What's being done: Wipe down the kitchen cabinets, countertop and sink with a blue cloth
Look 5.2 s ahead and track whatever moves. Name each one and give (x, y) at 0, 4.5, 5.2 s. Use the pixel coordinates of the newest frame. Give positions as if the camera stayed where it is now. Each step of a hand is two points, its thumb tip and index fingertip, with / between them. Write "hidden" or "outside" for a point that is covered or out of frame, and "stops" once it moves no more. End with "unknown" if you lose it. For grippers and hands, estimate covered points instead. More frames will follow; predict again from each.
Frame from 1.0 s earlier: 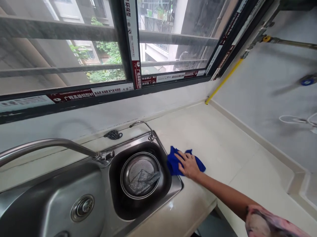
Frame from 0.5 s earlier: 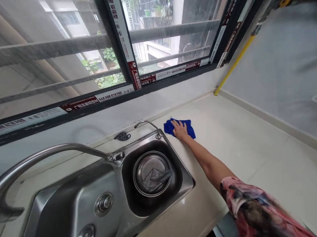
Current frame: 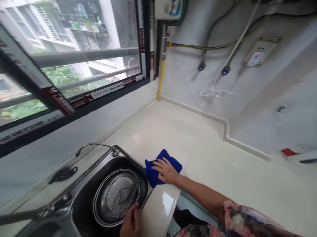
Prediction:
blue cloth: (162, 168) (143, 136) (191, 115)
right hand: (160, 174)/(152, 167) (141, 141)/(135, 135) (186, 114)/(186, 110)

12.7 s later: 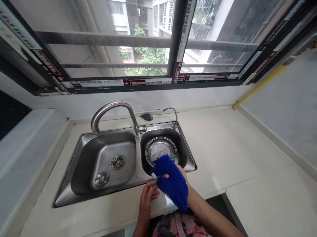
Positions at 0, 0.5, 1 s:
blue cloth: hidden (162, 188) (155, 187)
left hand: (152, 186)/(155, 184) (147, 196)/(150, 189) (148, 193)/(148, 188)

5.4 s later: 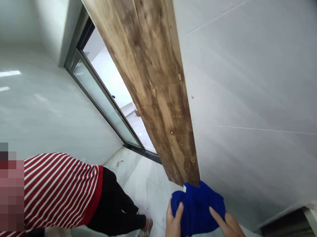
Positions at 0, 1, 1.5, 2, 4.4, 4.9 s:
blue cloth: (198, 209) (158, 207) (160, 189) (157, 210) (257, 205) hidden
left hand: (181, 203)/(178, 197) (149, 194)/(155, 187) (140, 186)/(142, 183) (142, 220)/(148, 220) unknown
right hand: (209, 213)/(205, 204) (165, 203)/(163, 192) (178, 182)/(177, 183) (161, 175)/(160, 170) (285, 225)/(281, 232) unknown

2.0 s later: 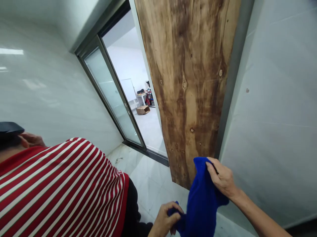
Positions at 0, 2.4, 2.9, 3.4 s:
blue cloth: (202, 201) outside hidden outside
right hand: (207, 164)/(203, 159) outside unknown

